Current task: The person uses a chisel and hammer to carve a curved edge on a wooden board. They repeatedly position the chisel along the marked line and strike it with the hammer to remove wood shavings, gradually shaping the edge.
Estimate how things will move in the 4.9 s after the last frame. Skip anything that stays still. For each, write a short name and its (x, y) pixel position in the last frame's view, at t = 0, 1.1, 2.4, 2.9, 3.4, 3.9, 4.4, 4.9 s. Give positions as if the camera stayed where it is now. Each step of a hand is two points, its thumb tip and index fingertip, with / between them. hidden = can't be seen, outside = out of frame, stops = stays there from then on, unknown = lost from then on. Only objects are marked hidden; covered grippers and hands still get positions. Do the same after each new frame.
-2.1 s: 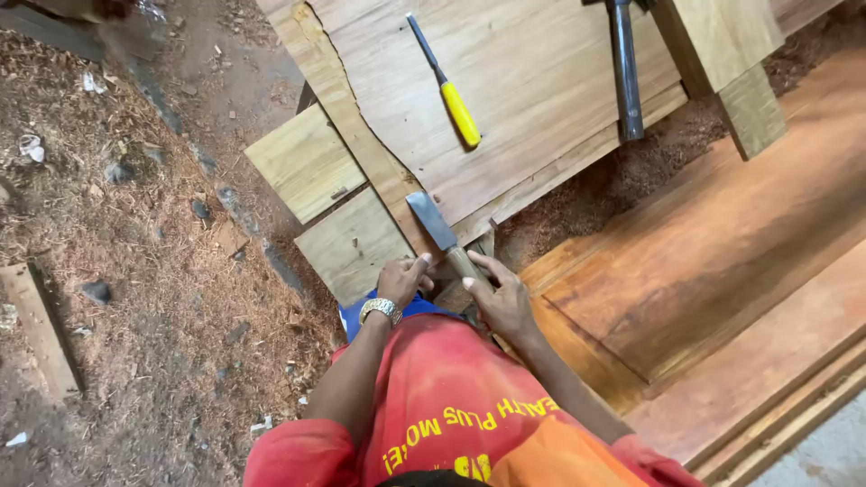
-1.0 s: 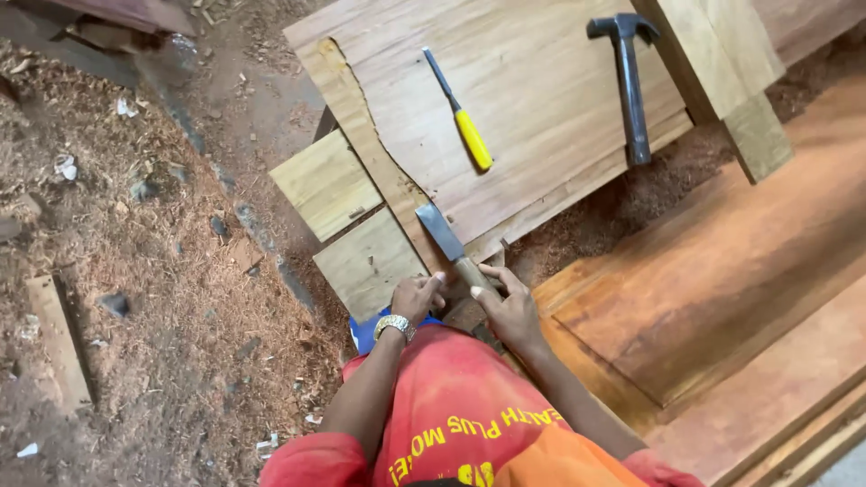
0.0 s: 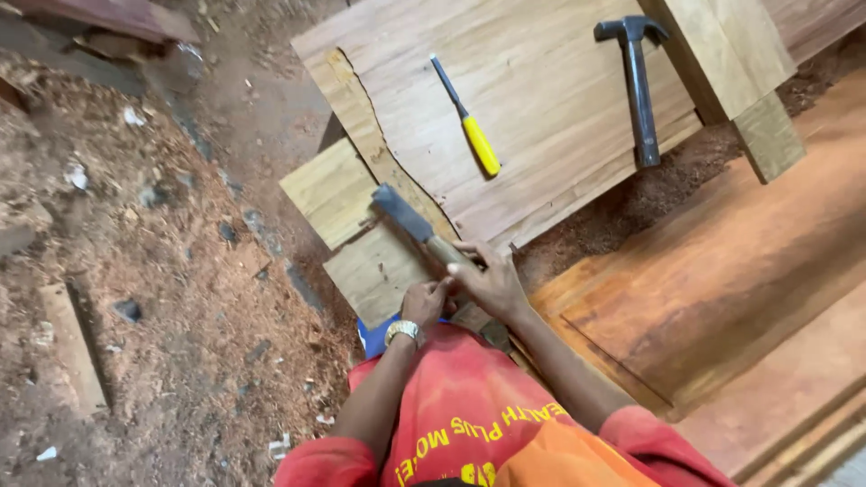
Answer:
wide chisel with wooden handle: (428, 238) (471, 272) (458, 233) (531, 205) (513, 204) (485, 253) (412, 235) (358, 218)
left hand: (450, 278)/(451, 293) (451, 279)/(452, 297) (438, 278)/(426, 292) (386, 164)/(378, 129) (390, 245)/(410, 224) (368, 189)/(382, 141) (334, 176)/(370, 139) (297, 145)/(354, 140)
right hand: (455, 266)/(457, 244) (490, 304)/(495, 285) (486, 272)/(489, 249) (534, 240)/(545, 228) (499, 232)/(505, 226) (463, 279)/(486, 271) (374, 254)/(407, 259) (315, 214)/(355, 233)

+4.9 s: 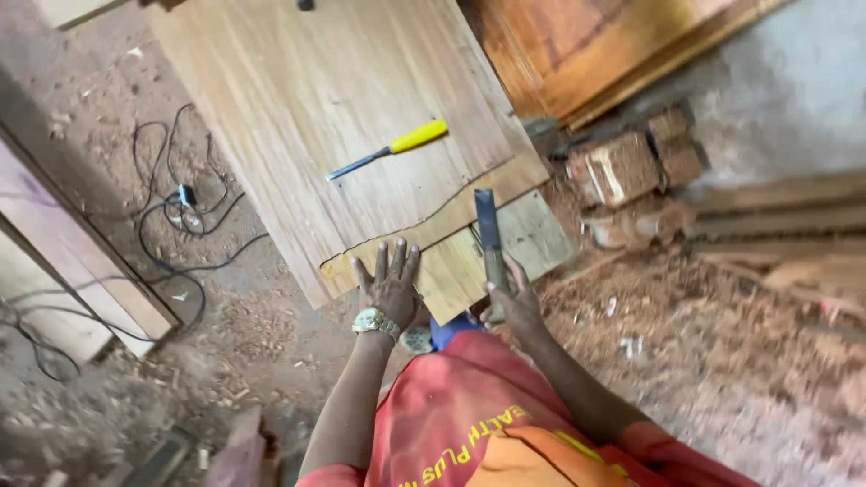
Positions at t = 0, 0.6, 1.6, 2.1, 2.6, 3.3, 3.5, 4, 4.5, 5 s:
wide chisel with wooden handle: (491, 250) (477, 246) (390, 262) (386, 258) (393, 252) (399, 250) (402, 249) (397, 252) (409, 241) (410, 240)
left hand: (417, 302)/(414, 252) (389, 279)/(403, 247) (397, 269)/(394, 279) (387, 270)/(399, 270) (394, 258)/(407, 264) (384, 273)/(398, 267) (388, 270)/(398, 267) (406, 253)/(412, 261) (405, 246)/(395, 264) (408, 244)/(405, 259)
right hand: (489, 286)/(501, 254) (468, 280)/(485, 257) (363, 277)/(393, 269) (357, 275)/(388, 264) (360, 269)/(392, 258) (372, 268)/(399, 261) (375, 262)/(404, 256) (370, 268)/(400, 259) (384, 253)/(411, 245) (385, 255)/(416, 247)

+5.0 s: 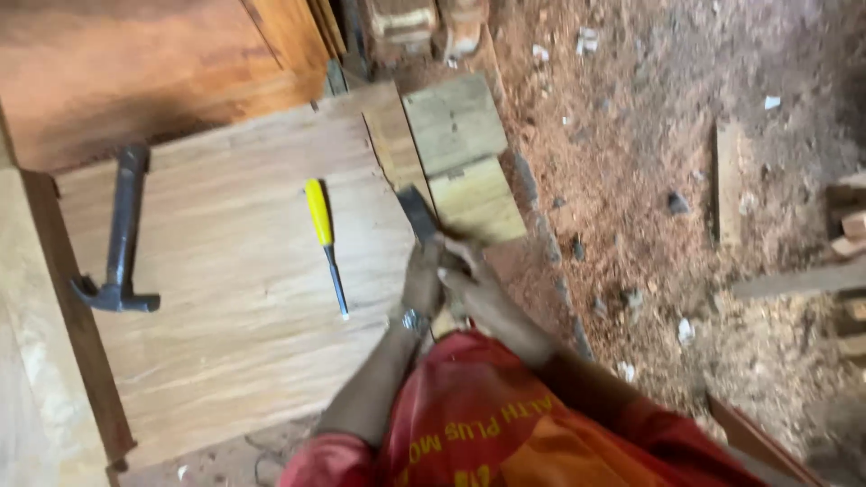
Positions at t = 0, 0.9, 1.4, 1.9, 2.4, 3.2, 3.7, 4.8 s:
wide chisel with wooden handle: (432, 243) (434, 238) (431, 242) (435, 241) (427, 234) (432, 233) (428, 231) (448, 110)
left hand: (435, 247)/(450, 253) (447, 257)/(449, 248) (446, 262)/(439, 236) (439, 240)/(443, 238) (421, 216)/(439, 219) (443, 265)/(444, 248) (430, 237)/(441, 235) (380, 173)/(379, 173)
right hand: (443, 274)/(441, 239) (446, 266)/(444, 233) (442, 268)/(442, 239) (445, 270)/(444, 236) (435, 258)/(438, 229) (446, 262)/(445, 234) (441, 255)/(440, 230) (445, 149)/(459, 117)

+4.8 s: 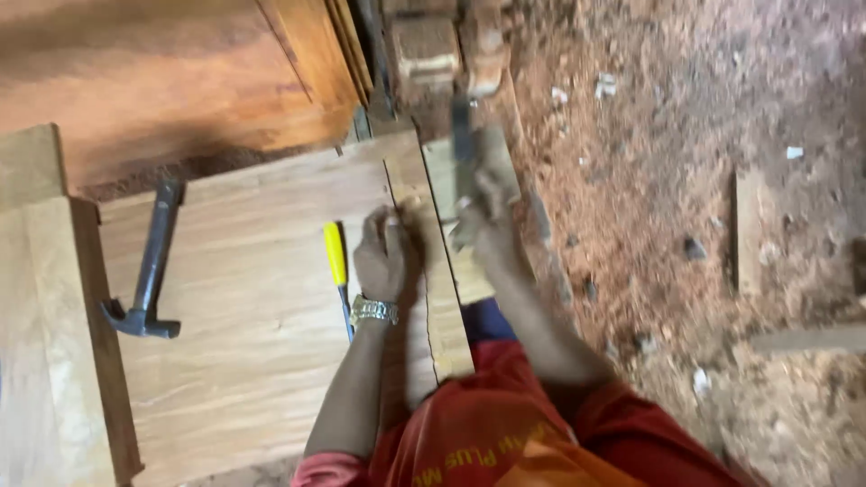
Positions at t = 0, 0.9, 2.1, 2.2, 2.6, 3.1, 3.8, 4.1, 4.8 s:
wide chisel with wooden handle: (464, 165) (418, 298) (455, 408) (458, 416) (530, 314) (535, 256) (468, 139) (448, 114) (405, 80)
black claw hammer: (153, 266) (153, 266) (171, 266) (191, 271) (248, 168) (549, 27) (437, 3) outside outside
left hand: (395, 221)/(394, 218) (443, 345)/(441, 294) unknown
right hand: (459, 202)/(475, 172) (459, 333)/(460, 305) (203, 262)/(151, 241) (218, 257)/(188, 240) (296, 154)/(301, 139) (523, 44)/(530, 40) (433, 31)/(441, 23) (486, 23)/(486, 21) outside

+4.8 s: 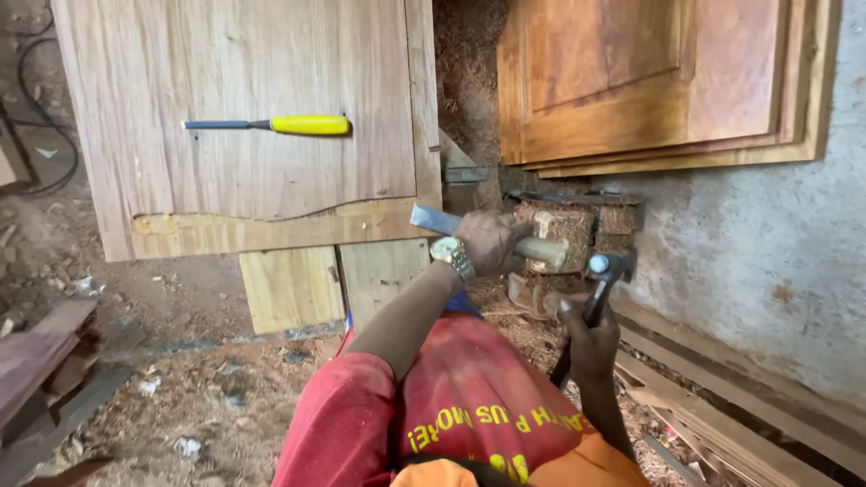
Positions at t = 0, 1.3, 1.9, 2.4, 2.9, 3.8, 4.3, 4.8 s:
wide chisel with wooden handle: (489, 235) (489, 211) (481, 209) (476, 207) (470, 204) (465, 205) (459, 207) (455, 207)
black claw hammer: (591, 311) (579, 260) (582, 258) (575, 254) (566, 251) (567, 255) (562, 258) (557, 255)
left hand: (522, 258)/(525, 232) (525, 225)/(517, 198) (522, 224)/(521, 190) (515, 221)/(509, 192) (506, 219)/(501, 193) (504, 217)/(498, 190) (501, 218)/(494, 192) (493, 216)/(487, 191)
right hand: (565, 304)/(572, 299) (554, 267)/(555, 261) (558, 264)/(556, 259) (555, 264)/(554, 255) (549, 264)/(547, 261) (549, 266)/(543, 260) (543, 269)/(542, 262) (540, 266)/(536, 259)

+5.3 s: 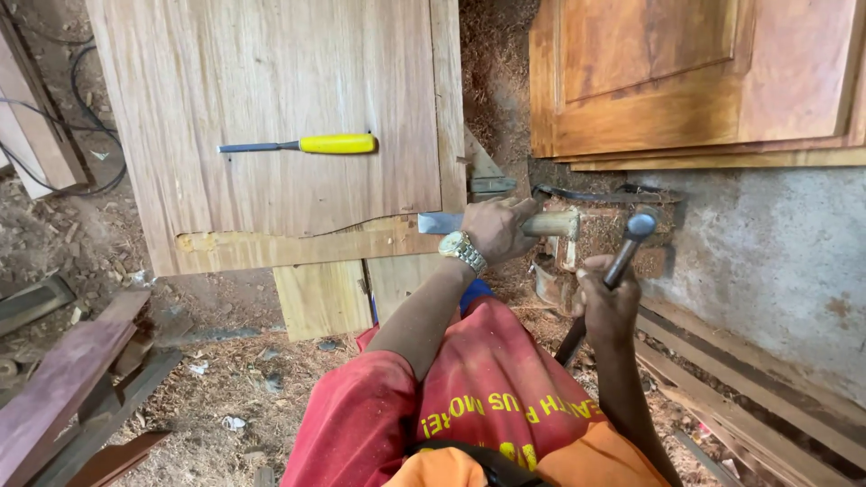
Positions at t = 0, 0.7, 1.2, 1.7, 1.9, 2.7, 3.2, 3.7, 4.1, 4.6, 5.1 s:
wide chisel with wooden handle: (498, 223) (490, 221) (493, 231) (491, 225) (489, 224) (486, 219) (482, 220) stops
black claw hammer: (610, 280) (593, 281) (613, 289) (580, 287) (575, 287) (591, 286) (577, 283) (567, 281) (579, 282) (572, 281) (565, 280)
left hand: (539, 240)/(536, 204) (527, 234)/(521, 206) (530, 244)/(528, 213) (528, 239)/(527, 201) (526, 240)/(527, 201) (525, 232)/(519, 201) (522, 233)/(515, 205) (519, 232)/(513, 204) (518, 234)/(516, 199) (514, 231)/(510, 197) (511, 233)/(508, 196)
right hand: (582, 274)/(585, 266) (567, 284)/(567, 274) (584, 282)/(588, 274) (562, 288)/(559, 284) (562, 289)/(558, 289) (568, 285)/(566, 276) (562, 285)/(559, 277) (556, 282)/(554, 281) (562, 283)/(563, 275) (557, 282)/(557, 278) (556, 282)/(556, 278)

